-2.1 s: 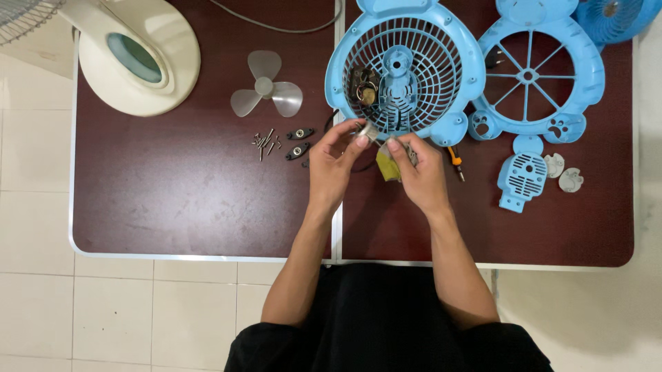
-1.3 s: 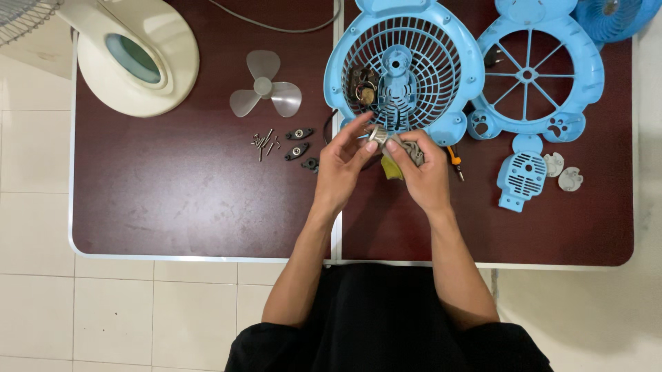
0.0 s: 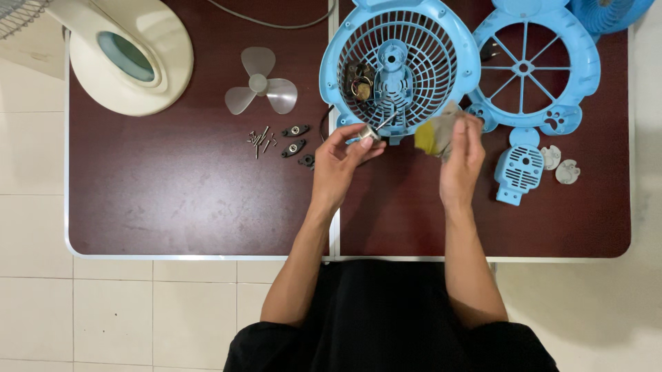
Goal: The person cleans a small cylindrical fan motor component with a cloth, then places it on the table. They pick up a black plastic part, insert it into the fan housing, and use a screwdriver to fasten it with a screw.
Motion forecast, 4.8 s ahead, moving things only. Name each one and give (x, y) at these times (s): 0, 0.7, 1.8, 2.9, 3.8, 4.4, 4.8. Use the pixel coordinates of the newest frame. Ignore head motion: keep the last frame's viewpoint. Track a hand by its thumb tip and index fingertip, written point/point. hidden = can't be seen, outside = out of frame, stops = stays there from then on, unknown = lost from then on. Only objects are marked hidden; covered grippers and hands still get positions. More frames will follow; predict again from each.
metal cylindrical motor rotor with shaft: (369, 134) (370, 140) (375, 143) (391, 139) (387, 124) stops
gray and yellow cloth: (439, 134) (454, 145) (403, 165) (392, 171) stops
left hand: (367, 139)/(369, 127) (377, 151)/(373, 126) (374, 151)/(373, 136) (367, 141)/(372, 128) (284, 141)/(280, 128) (292, 141)/(286, 130) (291, 138)/(287, 133)
right hand: (460, 126)/(446, 120) (456, 142)/(467, 145) (406, 171)/(411, 153) (380, 142)/(385, 129) (375, 134)/(384, 120) stops

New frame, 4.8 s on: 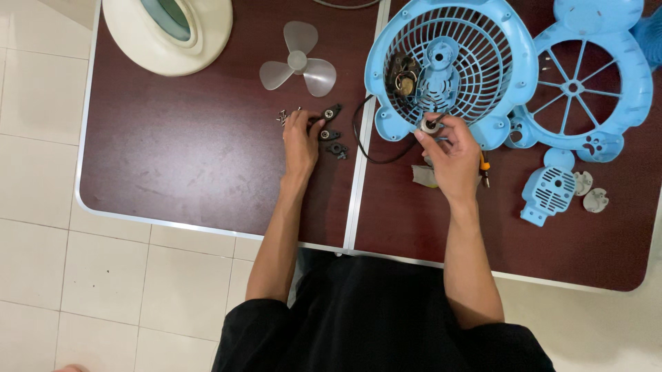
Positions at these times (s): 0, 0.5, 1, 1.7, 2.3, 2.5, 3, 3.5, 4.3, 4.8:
metal cylindrical motor rotor with shaft: (430, 125) (436, 123) (448, 133) (400, 155) (369, 149) (352, 142) (328, 121) (330, 114) stops
black bearing bracket with metal bushing: (329, 114) (351, 118) (350, 119) (346, 119) (344, 113) stops
left hand: (322, 121)/(318, 115) (339, 121)/(336, 110) (342, 124)/(338, 117) (330, 125)/(330, 118) (344, 157)/(337, 143) (342, 150)/(334, 139) (310, 115)/(311, 111) (314, 116)/(310, 117) (316, 126)/(317, 117) (328, 149)/(325, 134)
right hand: (418, 134)/(429, 118) (425, 132)/(437, 117) (440, 142)/(454, 128) (396, 164)/(402, 145) (366, 159)/(370, 143) (350, 153)/(357, 133) (324, 129)/(329, 110) (343, 155)/(346, 141) (342, 158)/(346, 148) (338, 160)/(344, 143)

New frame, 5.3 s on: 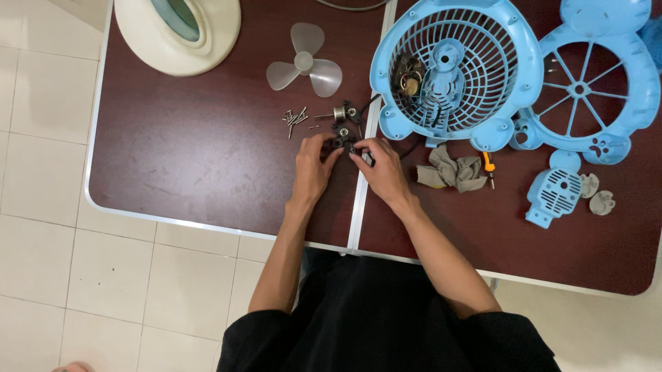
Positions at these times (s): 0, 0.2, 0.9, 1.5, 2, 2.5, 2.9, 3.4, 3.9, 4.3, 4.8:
black plastic cap piece: (336, 143) (342, 139) (386, 131) (412, 129) (420, 129) (423, 131) (425, 131) (424, 128) (424, 126) (424, 127) (429, 131)
small black plastic piece: (358, 151) (363, 155) (409, 136) (431, 134) (435, 138) (430, 140) (430, 138) (430, 136) (439, 132) (444, 137) (437, 138)
left hand: (339, 150)/(331, 135) (345, 146)/(338, 129) (389, 143)/(388, 121) (406, 143)/(412, 120) (416, 146)/(418, 119) (421, 147)/(426, 119) (420, 147)/(427, 121) (417, 144)/(423, 120) (410, 137)/(418, 116) (412, 139)/(420, 117) (422, 146)/(426, 122)
right hand: (352, 156)/(358, 145) (356, 161)/(362, 149) (410, 147)/(416, 132) (431, 143)/(436, 129) (438, 147)/(446, 135) (431, 150)/(442, 135) (433, 147)/(442, 138) (434, 146)/(442, 136) (443, 148)/(451, 138) (444, 147)/(455, 130) (440, 145)/(448, 135)

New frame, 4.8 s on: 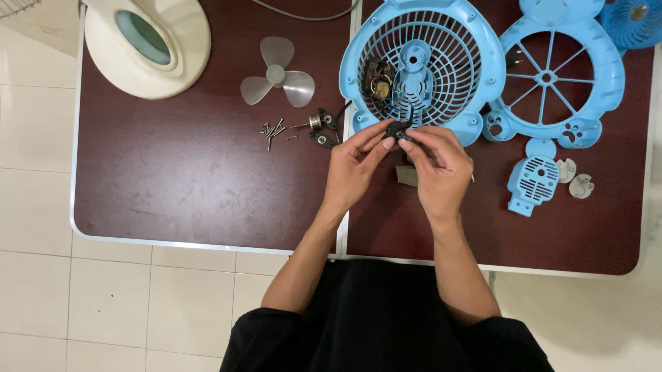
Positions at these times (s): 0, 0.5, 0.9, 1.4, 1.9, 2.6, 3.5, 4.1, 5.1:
small black plastic piece: (404, 135) (424, 129) (410, 138) (400, 135) (398, 135) (401, 134) (421, 133) (425, 139) (408, 142)
left hand: (390, 143)/(392, 121) (379, 135)/(384, 112) (393, 144)/(397, 130) (384, 136)/(391, 122) (385, 139)/(392, 127) (389, 142)/(393, 121) (392, 146)/(390, 119) (397, 152)/(398, 122) (399, 149)/(401, 117)
right hand: (405, 141)/(410, 131) (427, 135)/(433, 128) (418, 141)/(421, 132) (406, 145)/(410, 138) (402, 141)/(407, 137) (403, 141)/(409, 134) (422, 144)/(428, 140) (428, 146)/(435, 130) (412, 152)/(418, 134)

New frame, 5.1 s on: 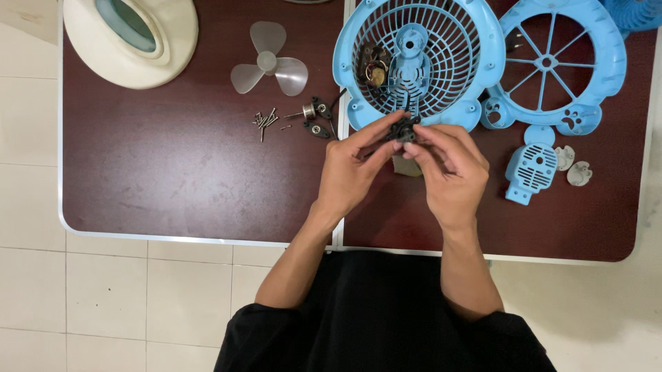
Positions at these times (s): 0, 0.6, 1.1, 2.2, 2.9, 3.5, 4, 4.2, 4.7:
black plastic cap piece: (401, 127) (404, 131) (403, 125) (400, 119) (394, 119) (397, 119) (400, 131) (401, 133) (415, 132)
left hand: (397, 143)/(399, 109) (398, 152)/(400, 118) (398, 146)/(397, 112) (393, 131)/(398, 105) (382, 125)/(390, 113) (384, 122)/(394, 110) (387, 127)/(397, 116) (387, 130)/(394, 121) (404, 142)/(407, 124)
right hand: (411, 146)/(418, 127) (409, 142)/(413, 131) (415, 140)/(420, 130) (399, 140)/(417, 124) (402, 131)/(409, 118) (403, 129)/(410, 118) (403, 142)/(414, 125) (404, 145)/(413, 126) (416, 143)/(426, 124)

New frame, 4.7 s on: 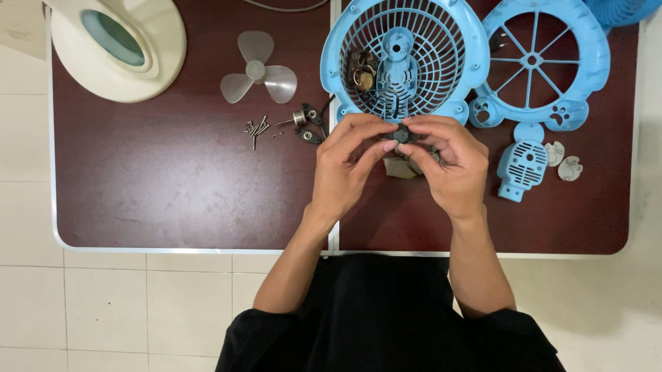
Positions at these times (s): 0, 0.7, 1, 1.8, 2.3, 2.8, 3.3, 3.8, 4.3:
black plastic cap piece: (401, 134) (400, 138) (404, 140) (417, 112) (417, 91) (411, 100) (406, 88) (393, 55) (389, 62)
left hand: (391, 144)/(393, 127) (386, 143)/(391, 132) (394, 145)/(401, 131) (404, 119)/(410, 105) (407, 98)/(411, 86) (401, 111)/(404, 92) (395, 96)/(396, 77) (370, 74)/(385, 54) (370, 87)/(385, 70)
right hand: (403, 145)/(412, 126) (409, 143)/(413, 130) (408, 146)/(415, 134) (422, 122)/(428, 106) (420, 100)/(424, 78) (413, 113)/(418, 88) (415, 100)/(417, 81) (402, 60)/(401, 49) (398, 60)/(396, 51)

